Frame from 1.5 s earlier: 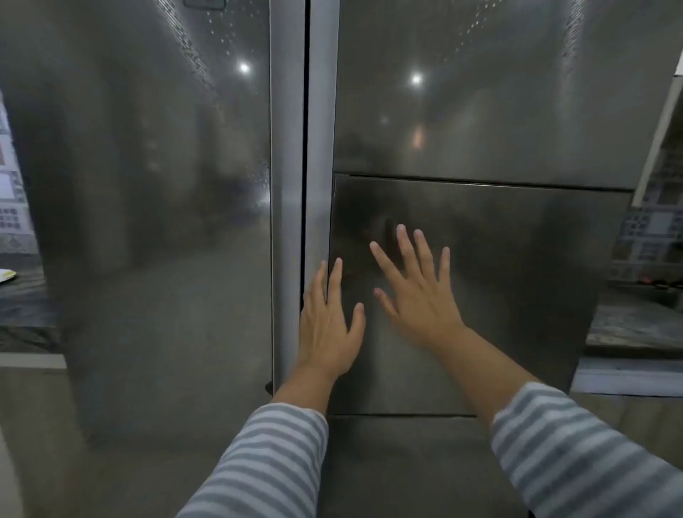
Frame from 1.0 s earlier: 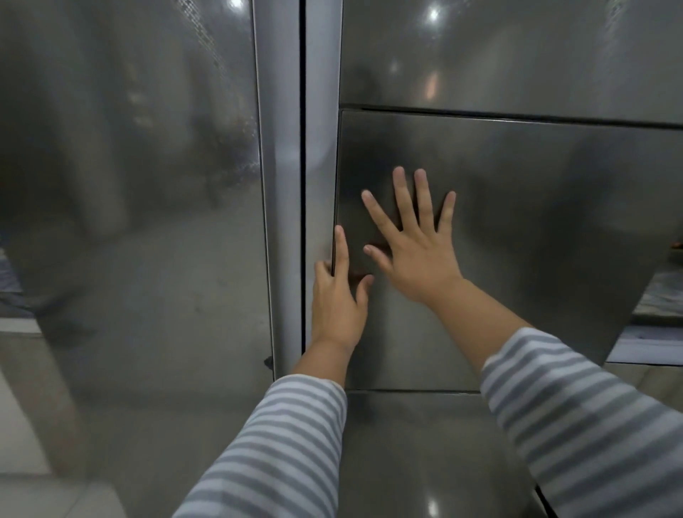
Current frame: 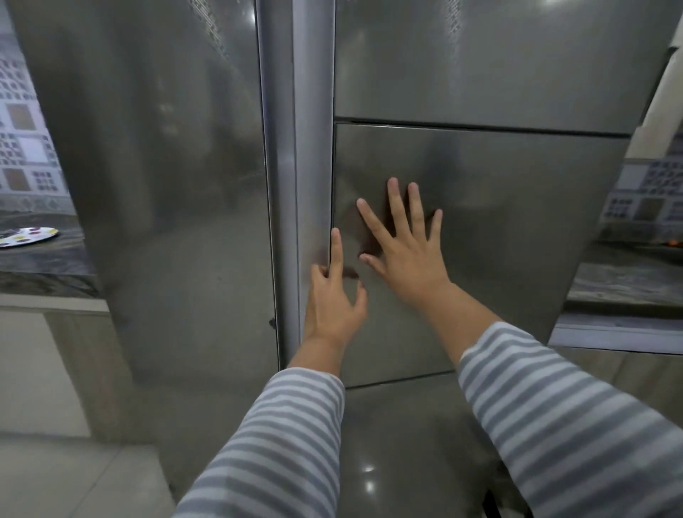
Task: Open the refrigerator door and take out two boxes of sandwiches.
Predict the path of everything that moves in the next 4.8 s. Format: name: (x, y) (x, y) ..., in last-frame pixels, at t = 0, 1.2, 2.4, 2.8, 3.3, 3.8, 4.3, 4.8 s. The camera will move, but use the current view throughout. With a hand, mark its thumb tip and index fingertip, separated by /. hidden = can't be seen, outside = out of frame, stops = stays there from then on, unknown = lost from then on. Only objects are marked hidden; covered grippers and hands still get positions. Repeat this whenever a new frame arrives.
steel refrigerator door with hatch panel: (459, 230) (624, 284) outside (649, 304) stops
left hand: (364, 280)/(330, 228) (458, 327)/(425, 187) outside (563, 370)/(556, 265) (338, 377)/(341, 371) (377, 277)/(373, 279) (379, 192)/(375, 190) (376, 189)/(359, 172)
right hand: (362, 257)/(364, 198) (491, 355)/(515, 230) outside (647, 426)/(652, 308) (384, 391)/(391, 363) (407, 282)/(405, 278) (402, 198)/(402, 198) (376, 189)/(393, 174)

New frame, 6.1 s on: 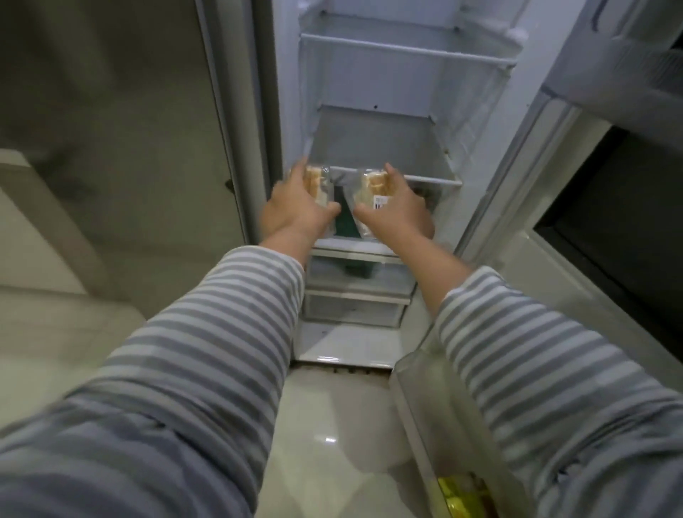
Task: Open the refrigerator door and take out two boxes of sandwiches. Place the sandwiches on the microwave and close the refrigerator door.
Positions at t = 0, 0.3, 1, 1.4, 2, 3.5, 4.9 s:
clear plastic sandwich box: (318, 192) (229, 256) outside outside outside outside outside
clear plastic sandwich box: (372, 195) (293, 255) outside outside outside outside outside
left hand: (339, 199)/(305, 156) (260, 264)/(216, 212) outside outside outside outside outside
right hand: (354, 201)/(388, 162) (280, 262)/(316, 206) outside outside outside outside outside/(2, 98)

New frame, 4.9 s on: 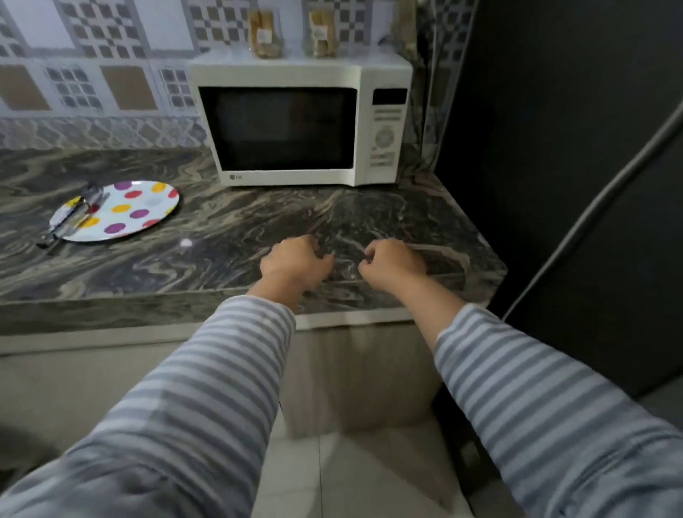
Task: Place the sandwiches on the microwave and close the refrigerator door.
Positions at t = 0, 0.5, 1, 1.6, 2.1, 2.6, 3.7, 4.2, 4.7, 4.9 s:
left hand: (333, 255)/(317, 249) (408, 463)/(397, 455) outside unknown
right hand: (362, 258)/(366, 255) outside/(469, 494) outside unknown

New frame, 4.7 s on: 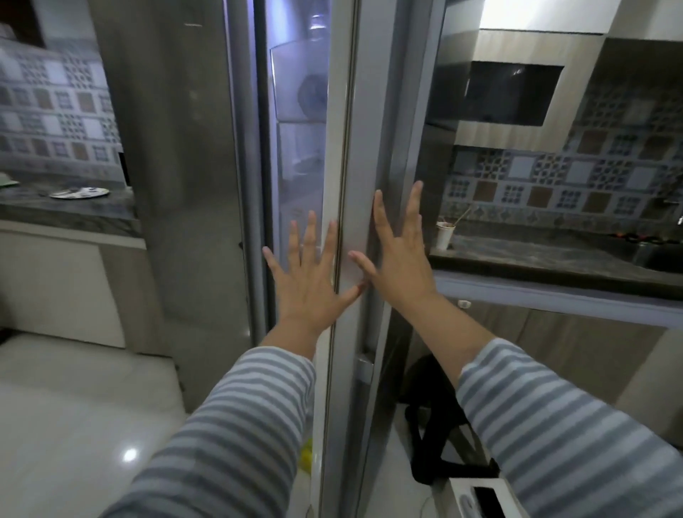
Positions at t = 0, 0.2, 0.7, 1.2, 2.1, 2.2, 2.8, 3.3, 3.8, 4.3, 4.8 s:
steel refrigerator door with hatch panel: (374, 235) (361, 231) (346, 224) (341, 194) (332, 189) (326, 196) (326, 196) hidden hidden hidden hidden
left hand: (369, 278)/(329, 217) (322, 265)/(288, 211) (275, 256)/(266, 216) (271, 231)/(260, 194) (275, 224)/(264, 189) (265, 235)/(257, 200) (125, 328)/(131, 324) (23, 310)/(28, 308) (34, 251)/(39, 250) (67, 207)/(75, 207) (136, 180)/(144, 178)
right hand: (350, 250)/(382, 188) (312, 234)/(331, 184) (286, 222)/(291, 184) (280, 209)/(277, 171) (280, 210)/(279, 174) (275, 225)/(273, 192) (153, 320)/(157, 317) (56, 299)/(61, 299) (59, 248)/(61, 248) (86, 201)/(88, 202) (152, 174)/(156, 171)

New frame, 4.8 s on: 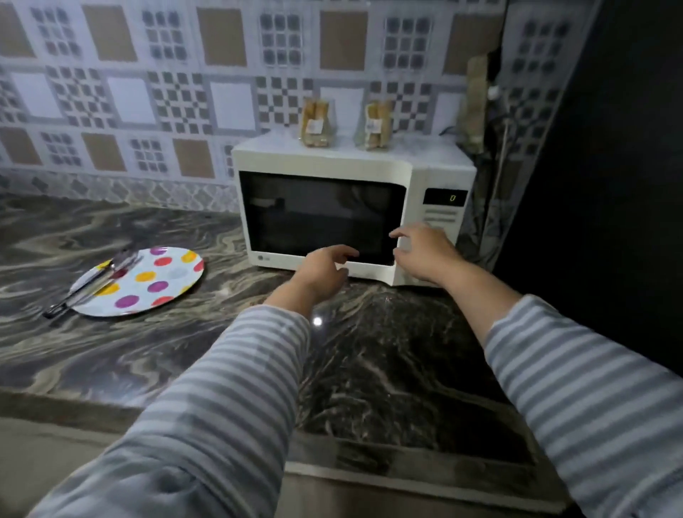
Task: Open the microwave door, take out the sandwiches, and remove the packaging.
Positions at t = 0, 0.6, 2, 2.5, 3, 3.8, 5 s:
white microwave door with dark window: (322, 217) (322, 217) (318, 228) (325, 234) (315, 257) (266, 277) (179, 253)
left hand: (342, 269)/(355, 254) (421, 221)/(411, 174) (361, 155)/(352, 139) (350, 169)/(345, 150) (276, 188)/(290, 166) (139, 185)/(174, 174) (320, 102)/(314, 75)
right hand: (394, 247)/(390, 233) (429, 189)/(434, 145) (395, 163)/(402, 144) (377, 180)/(400, 154) (284, 204)/(329, 176) (95, 201)/(147, 187) (357, 109)/(370, 90)

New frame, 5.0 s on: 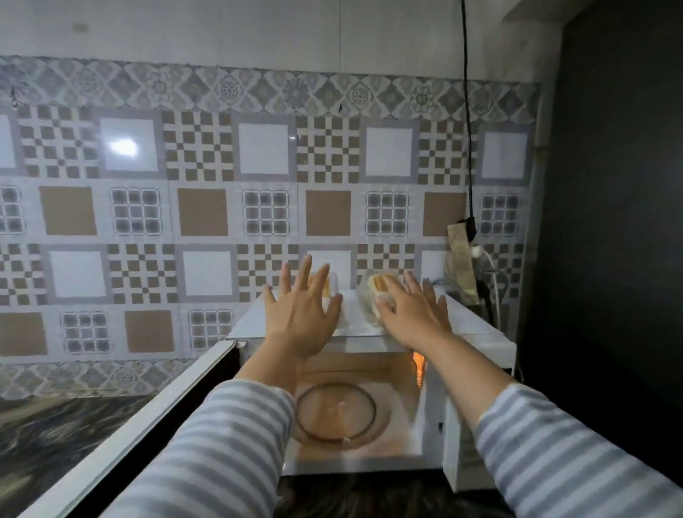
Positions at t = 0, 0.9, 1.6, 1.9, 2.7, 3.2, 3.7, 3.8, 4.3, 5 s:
clear plastic sandwich box: (324, 288) (332, 297) outside outside outside outside outside outside outside outside
clear plastic sandwich box: (379, 290) (392, 300) outside outside outside stops
left hand: (339, 290)/(326, 260) (356, 311)/(332, 273) outside outside outside outside outside outside outside outside/(418, 495)
right hand: (379, 293)/(383, 269) (375, 307)/(389, 272) outside/(495, 501) outside/(500, 504) outside outside outside outside outside outside/(464, 510)

